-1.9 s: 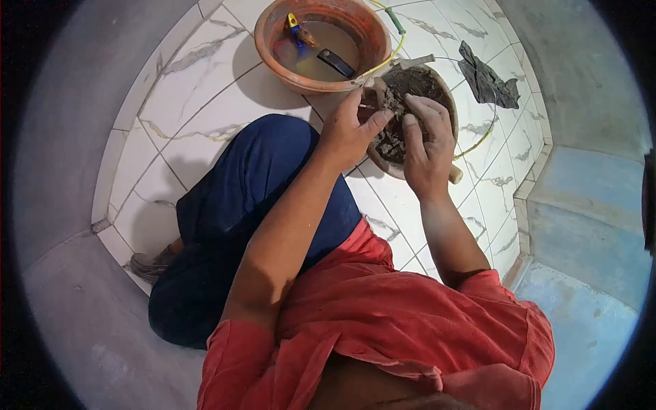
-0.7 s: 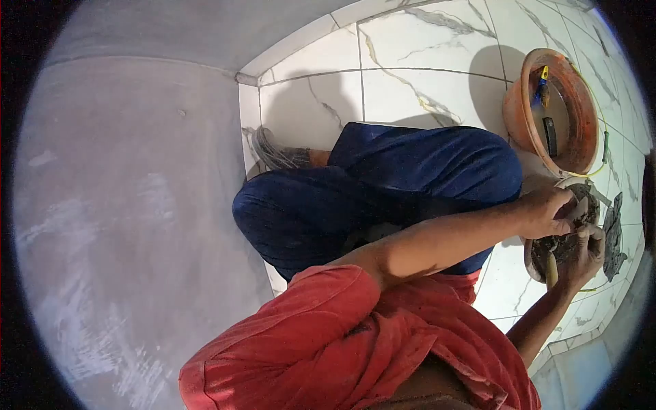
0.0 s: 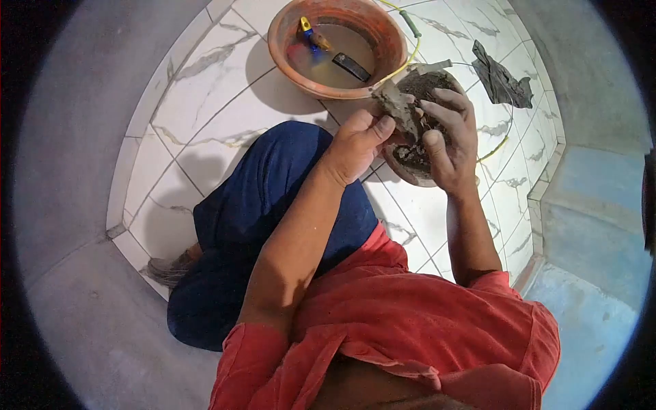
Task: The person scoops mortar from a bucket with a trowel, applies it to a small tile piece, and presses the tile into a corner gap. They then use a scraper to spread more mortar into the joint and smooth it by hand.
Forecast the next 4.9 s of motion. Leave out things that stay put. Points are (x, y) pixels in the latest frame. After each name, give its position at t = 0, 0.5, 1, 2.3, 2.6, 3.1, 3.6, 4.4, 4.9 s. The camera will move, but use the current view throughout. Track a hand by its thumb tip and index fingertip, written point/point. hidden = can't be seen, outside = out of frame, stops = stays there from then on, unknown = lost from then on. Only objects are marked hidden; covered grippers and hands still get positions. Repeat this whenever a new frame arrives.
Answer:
small rectangular tile piece: (398, 109) (392, 110) (388, 107) (384, 97) (383, 97) (389, 99) (428, 112) (421, 96) (410, 96)
wooden-handled trowel: (445, 163) (445, 163) (445, 163) (425, 139) (425, 145) (459, 166) (461, 161) (454, 155) (465, 160)
left hand: (394, 114)/(410, 99) (385, 111)/(401, 99) (383, 111)/(395, 91) (379, 97)/(385, 87) (380, 99)/(385, 90) (387, 99)/(390, 88) (429, 113)/(431, 99) (432, 106)/(426, 96) (417, 102)/(406, 91)
right hand: (424, 131)/(426, 104) (420, 149)/(424, 102) (457, 135)/(458, 123) (425, 145)/(430, 141) (429, 157)/(435, 154) (474, 212)/(472, 189) (460, 210)/(471, 193) (449, 204)/(464, 185) (460, 207)/(470, 190)

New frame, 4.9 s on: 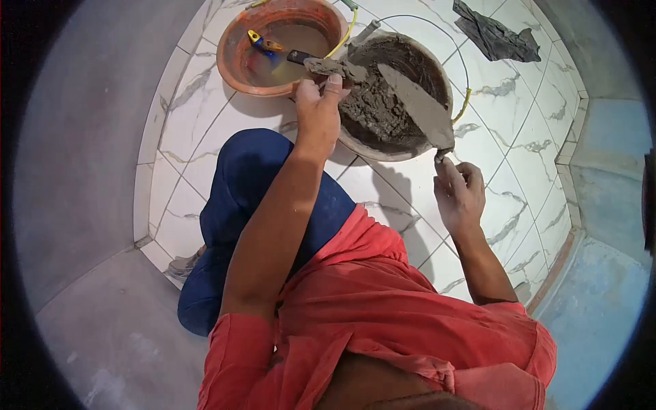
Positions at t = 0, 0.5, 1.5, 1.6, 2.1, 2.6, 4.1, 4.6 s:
small rectangular tile piece: (335, 71) (324, 70) (331, 69) (333, 68) (338, 62) (316, 54) (113, 169) (106, 186)
wooden-handled trowel: (433, 123) (414, 127) (431, 121) (436, 117) (434, 122) (430, 126) (317, 198) (317, 198)
left hand: (340, 75)/(335, 67) (330, 74)/(325, 65) (319, 73)/(329, 61) (321, 72)/(332, 61) (333, 66)/(340, 57) (306, 59)/(320, 45) (112, 184)/(123, 154) (106, 203)/(110, 177)
right hand: (440, 179)/(442, 157) (441, 172)/(434, 154) (434, 178)/(442, 149) (434, 180)/(442, 151) (436, 189)/(439, 159) (438, 190)/(441, 162) (115, 181)/(122, 150) (114, 203)/(121, 174)

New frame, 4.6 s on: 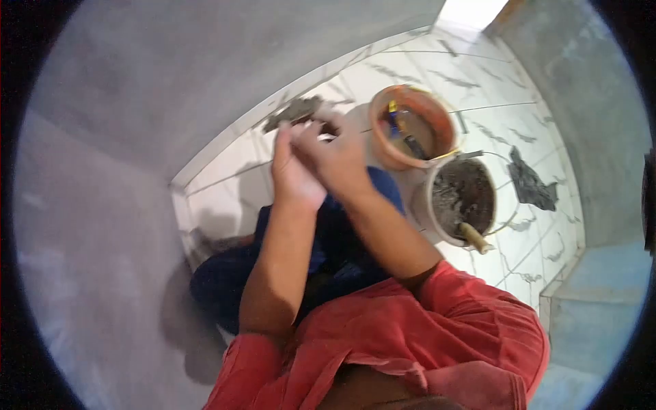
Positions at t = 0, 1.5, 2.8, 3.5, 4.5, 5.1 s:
small rectangular tile piece: (294, 113) (211, 164) (178, 188) stops
left hand: (279, 124)/(305, 112) (218, 211)/(219, 197) (209, 209)/(210, 199) (216, 209)/(214, 197) (200, 213)/(204, 201) (200, 213)/(204, 199)
right hand: (297, 132)/(309, 120) (211, 172)/(215, 163) (181, 193)/(181, 182) (181, 193)/(181, 186) (189, 196)/(183, 183) (184, 203)/(181, 188)

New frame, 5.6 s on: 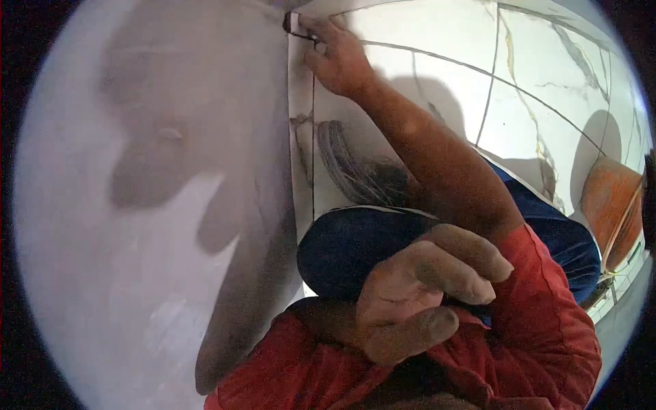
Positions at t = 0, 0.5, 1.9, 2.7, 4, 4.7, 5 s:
left hand: (451, 326)/(475, 289) (433, 325)/(473, 295) (442, 290)/(448, 242) (446, 305)/(463, 260) (409, 325)/(434, 280) (410, 322)/(434, 278) (408, 319)/(430, 276)
right hand: (309, 50)/(309, 21) (321, 42)/(316, 15) (338, 41)/(335, 21) (323, 40)/(312, 23) (306, 53)/(300, 25) (318, 41)/(312, 21) (319, 46)/(308, 24)

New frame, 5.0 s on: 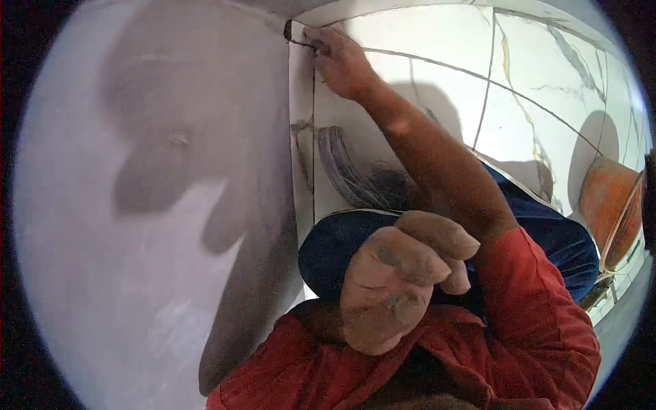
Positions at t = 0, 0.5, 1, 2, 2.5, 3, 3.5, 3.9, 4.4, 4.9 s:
wooden-handled trowel: hidden hidden hidden (565, 315) (565, 315) (568, 311) (567, 316) (554, 322) (550, 324) (540, 342)
left hand: (407, 314)/(427, 271) (420, 306)/(442, 254) (420, 315)/(439, 268) (410, 250)/(430, 189) (417, 178)/(405, 132) (433, 197)/(412, 140) (590, 281)/(591, 220) (552, 344)/(563, 340) (556, 323)/(559, 322) (560, 324)/(560, 324)
right hand: (319, 53)/(308, 32) (312, 54)/(305, 29) (321, 54)/(315, 26) (540, 77)/(491, 98) unknown

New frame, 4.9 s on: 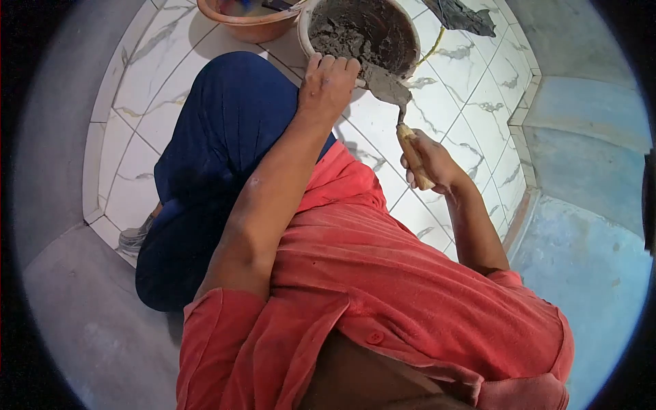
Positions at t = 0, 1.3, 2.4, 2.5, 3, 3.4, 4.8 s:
wooden-handled trowel: (400, 105) (390, 80) (426, 68) (419, 79) (391, 82) (394, 93) (404, 86)
right hand: (414, 136)/(403, 142) (411, 128)/(414, 91) (409, 124)/(422, 107) (400, 126)/(416, 110) (378, 123)/(391, 102) (391, 137)/(399, 118) (396, 127)/(406, 109)

